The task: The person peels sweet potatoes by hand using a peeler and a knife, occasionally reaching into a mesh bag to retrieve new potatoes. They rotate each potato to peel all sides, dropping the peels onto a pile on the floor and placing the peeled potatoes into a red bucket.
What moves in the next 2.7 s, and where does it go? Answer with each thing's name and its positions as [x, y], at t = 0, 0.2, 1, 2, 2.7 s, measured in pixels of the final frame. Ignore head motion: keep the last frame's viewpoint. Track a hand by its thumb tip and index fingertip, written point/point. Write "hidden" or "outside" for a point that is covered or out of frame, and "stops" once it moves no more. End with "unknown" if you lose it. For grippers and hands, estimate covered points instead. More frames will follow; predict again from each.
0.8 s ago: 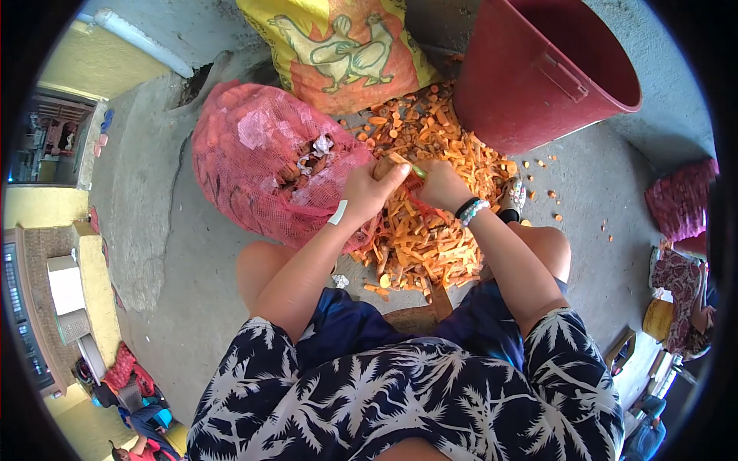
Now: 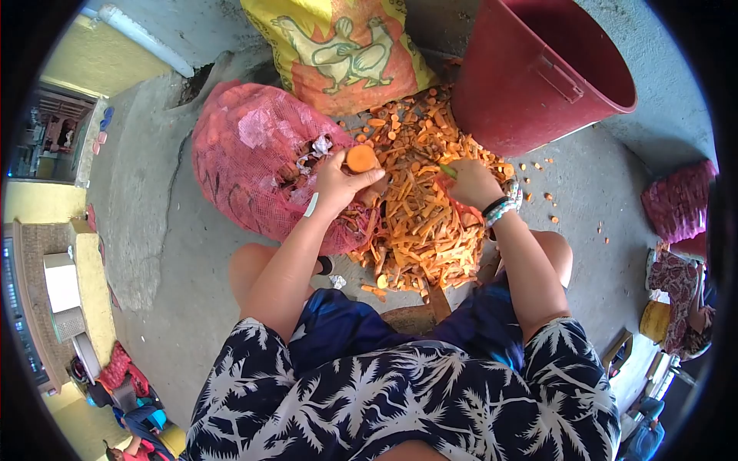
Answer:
orange sweet potato: [363, 165] [375, 149] [398, 167] [397, 169] [411, 186]
green-handled knife: [446, 171] [478, 138] [463, 130] [496, 123] [504, 121]
orange plastic peeler: [459, 203] [459, 149] [430, 131] [469, 110] [477, 111]
left hand: [377, 172]/[364, 157] [361, 156]/[364, 152] [370, 147]/[399, 155] [380, 150]/[404, 154] [395, 154]/[415, 171]
right hand: [444, 183]/[451, 178] [461, 152]/[460, 137] [432, 127]/[444, 112] [468, 111]/[483, 104] [474, 109]/[489, 101]

